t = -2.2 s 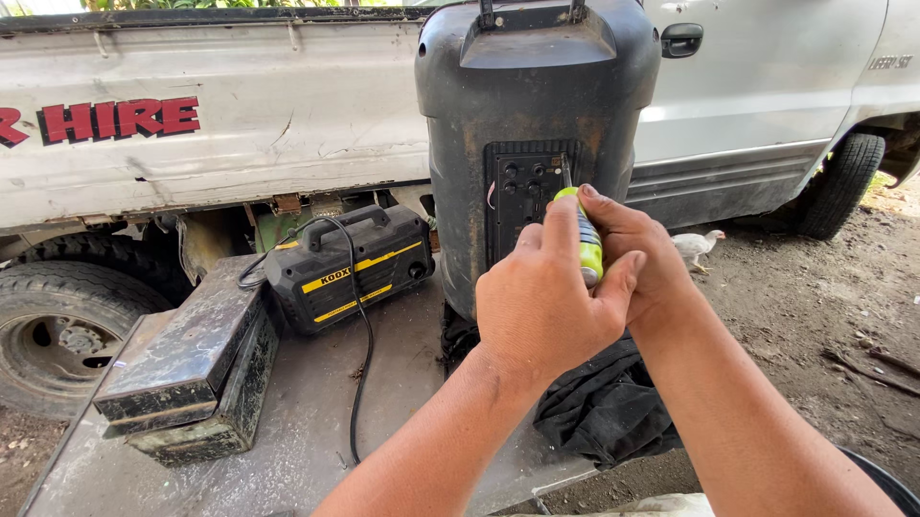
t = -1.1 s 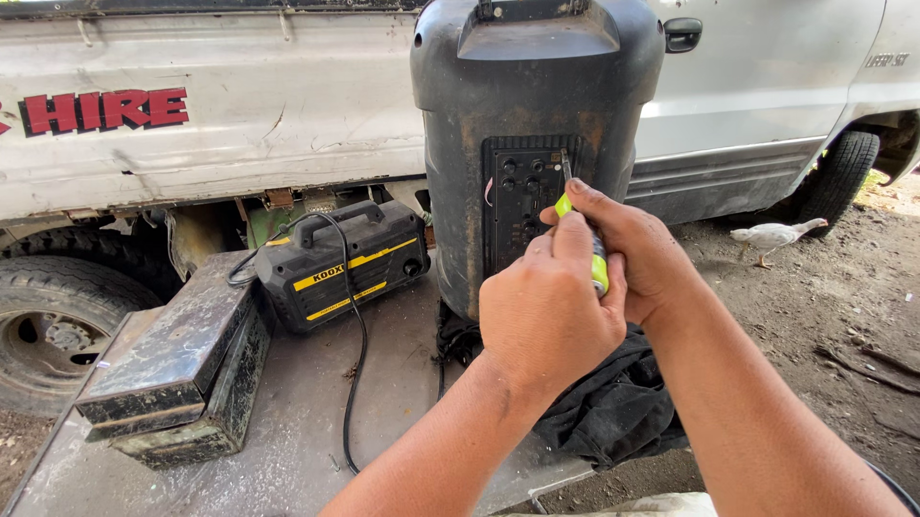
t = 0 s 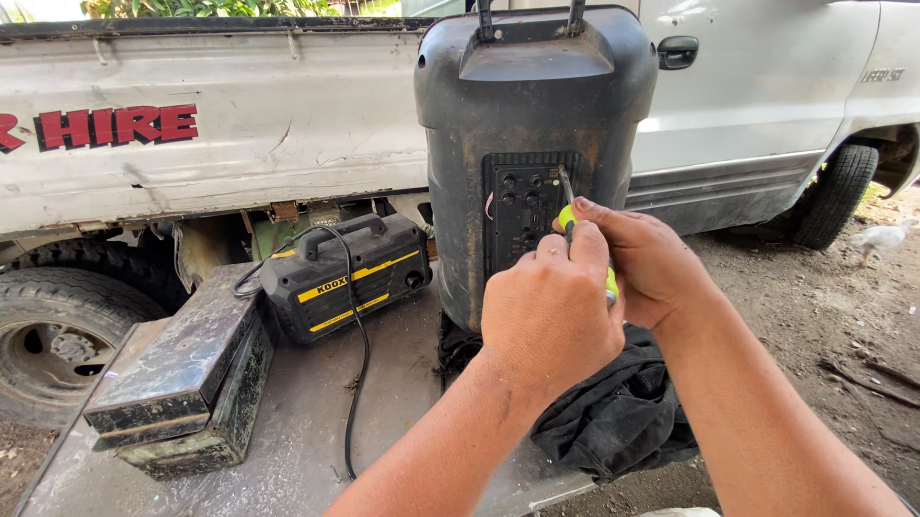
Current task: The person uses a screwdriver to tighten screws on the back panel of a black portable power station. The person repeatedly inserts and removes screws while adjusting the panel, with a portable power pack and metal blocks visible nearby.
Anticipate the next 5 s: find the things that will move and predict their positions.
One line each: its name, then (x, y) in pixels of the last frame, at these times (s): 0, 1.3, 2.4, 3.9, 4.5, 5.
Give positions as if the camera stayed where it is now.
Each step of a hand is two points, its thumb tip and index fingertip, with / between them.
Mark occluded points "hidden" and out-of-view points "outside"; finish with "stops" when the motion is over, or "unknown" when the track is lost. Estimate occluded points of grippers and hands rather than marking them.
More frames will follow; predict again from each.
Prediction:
green and black screwdriver: (574, 225) (583, 236) (571, 227) (580, 242) (589, 237) (569, 205)
left hand: (612, 290)/(582, 240) (625, 270)/(564, 239) (610, 280)/(586, 250) (591, 298)/(577, 227) (577, 259)/(567, 200) (509, 163)/(526, 42)
right hand: (585, 196)/(567, 225) (593, 192)/(555, 218) (583, 196)/(559, 226) (588, 196)/(563, 216) (550, 243)/(570, 187) (536, 249)/(556, 233)

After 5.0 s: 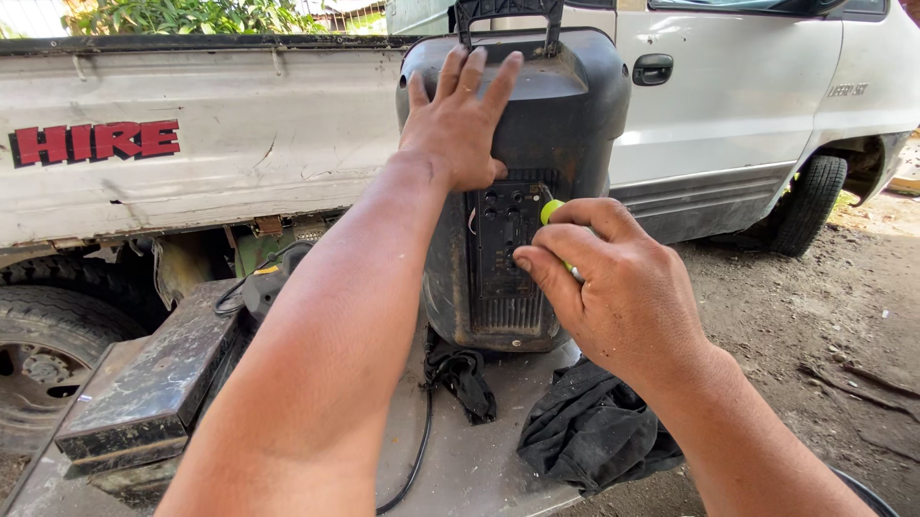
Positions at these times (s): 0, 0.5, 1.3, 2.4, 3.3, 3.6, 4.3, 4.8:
green and black screwdriver: (555, 218) (552, 225) (553, 229) (564, 230) (566, 244) (585, 228) (574, 231) (533, 247)
left hand: (497, 174)/(512, 56) (498, 183)/(499, 83) (492, 176)/(494, 89) (493, 174)/(495, 89) (494, 171)/(498, 86) (496, 170)/(498, 84) (487, 180)/(496, 82) (455, 202)/(448, 128)
right hand: (523, 261)/(543, 245) (550, 292)/(547, 242) (527, 258)/(559, 216) (574, 291)/(566, 258) (564, 300)/(563, 264) (570, 255)/(610, 231) (560, 262)/(581, 234) (524, 270)/(549, 264)

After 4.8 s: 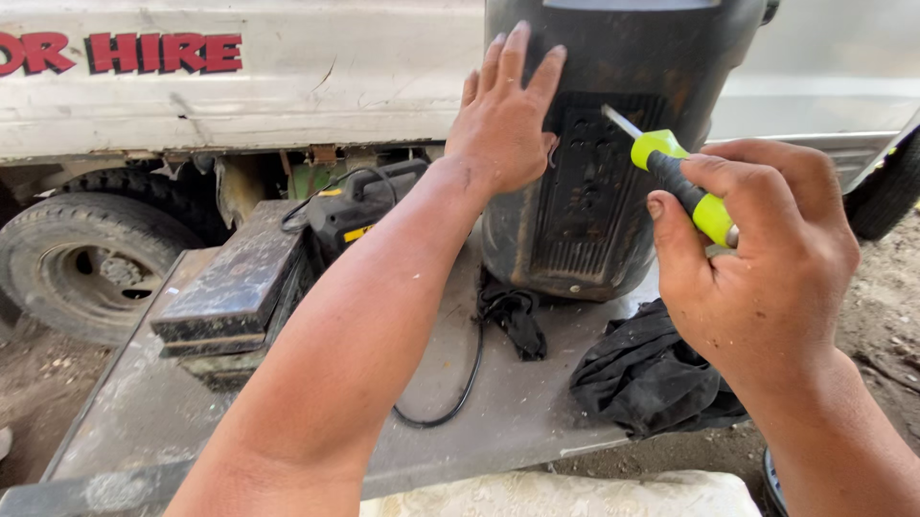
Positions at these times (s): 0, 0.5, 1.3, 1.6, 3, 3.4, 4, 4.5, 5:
green and black screwdriver: (667, 165) (448, 258) (379, 327) (388, 323) (394, 312) stops
left hand: (544, 134)/(549, 49) (442, 219)/(461, 234) (397, 312)/(392, 312) (403, 315)/(399, 308) (411, 296)/(407, 293) (409, 297)/(403, 290) stops
right hand: (649, 193)/(687, 183) (452, 309)/(444, 289) (409, 323)/(412, 311) (412, 318)/(411, 313) (415, 301)/(414, 293) (418, 301)/(416, 294) (437, 292)/(441, 303) (424, 302)/(424, 282) (416, 299)/(412, 294)

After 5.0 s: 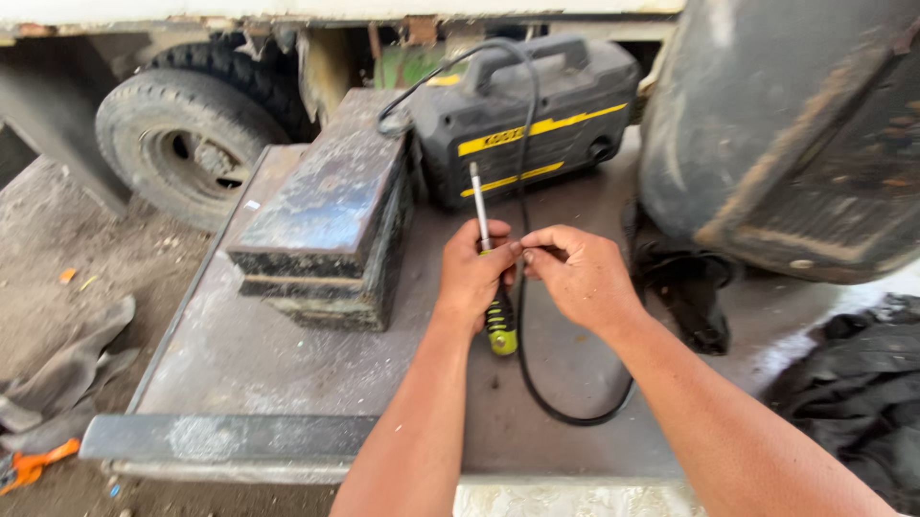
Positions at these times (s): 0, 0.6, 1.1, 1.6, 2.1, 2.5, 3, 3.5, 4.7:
green and black screwdriver: (489, 264) (635, 182) (879, 124) (845, 119) (775, 137) (767, 144) (822, 152) (814, 129) outside
left hand: (519, 245)/(507, 232) (700, 154)/(679, 128) outside outside/(916, 17) (861, 100)/(832, 65) (852, 110)/(821, 75) (914, 128)/(882, 60) (909, 71)/(868, 23) outside
right hand: (529, 254)/(523, 245) (691, 208)/(684, 160) outside outside (892, 130)/(895, 47) (905, 125)/(899, 40) outside outside outside

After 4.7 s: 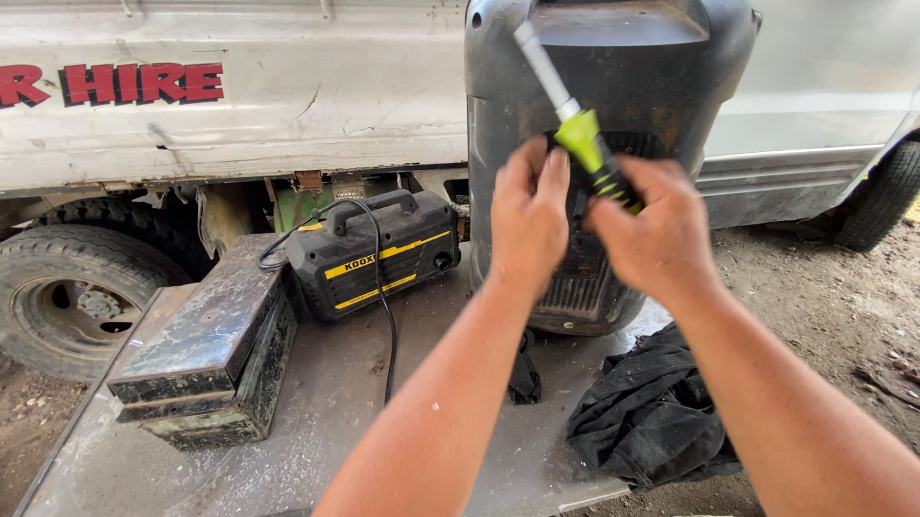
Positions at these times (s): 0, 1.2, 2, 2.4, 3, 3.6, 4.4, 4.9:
green and black screwdriver: (582, 139) (580, 141) (584, 157) (570, 155) (582, 138) (570, 174) (508, 266) (490, 259)
left hand: (557, 161)/(539, 146) (587, 228)/(539, 192) (577, 223)/(532, 187) (581, 221)/(529, 186) (572, 222)/(529, 187) (570, 208)/(560, 182) (498, 302)/(494, 245) (492, 307)/(494, 247)
right hand: (595, 210)/(607, 176) (597, 198)/(611, 159) (602, 213)/(617, 176) (589, 214)/(599, 177) (593, 198)/(608, 162) (579, 232)/(591, 200) (562, 206)/(587, 160) (565, 199)/(583, 165)

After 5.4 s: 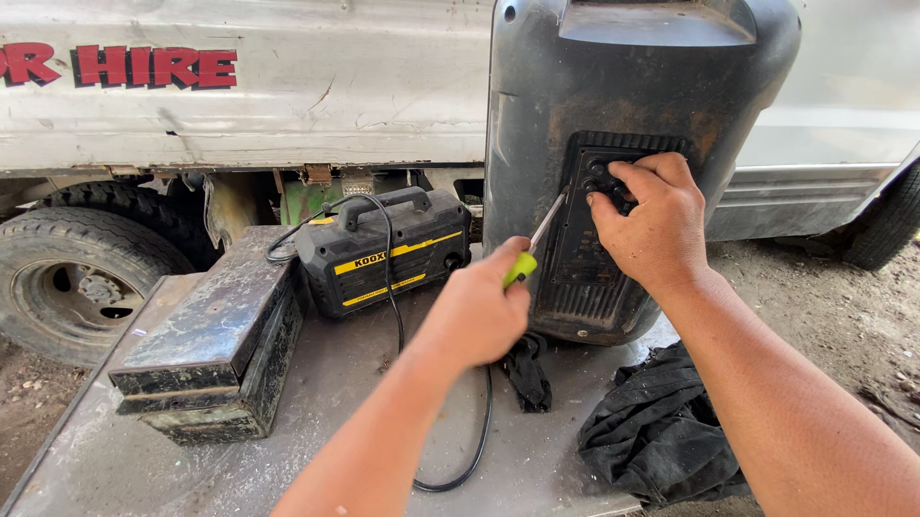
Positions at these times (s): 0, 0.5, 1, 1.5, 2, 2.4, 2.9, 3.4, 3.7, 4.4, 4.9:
green and black screwdriver: (523, 264) (523, 263) (538, 262) (519, 265) (527, 272) (535, 259) (549, 270) (555, 142) (565, 139) (583, 40) (585, 56)
left hand: (508, 290)/(518, 241) (516, 288)/(519, 240) (541, 281)/(532, 237) (509, 320)/(512, 253) (531, 288)/(526, 245) (543, 280)/(521, 243) (555, 290)/(537, 256) (564, 167)/(529, 137) (576, 169)/(546, 126) (604, 59)/(590, 32) (596, 72)/(593, 35)
right hand: (594, 199)/(614, 168) (624, 186)/(616, 172) (633, 167)/(629, 157) (625, 174)/(615, 169) (626, 174)/(617, 171) (616, 163)/(621, 152) (603, 162)/(600, 154) (614, 165)/(611, 157) (614, 173)/(611, 163) (590, 166)/(589, 159) (592, 162)/(590, 154)

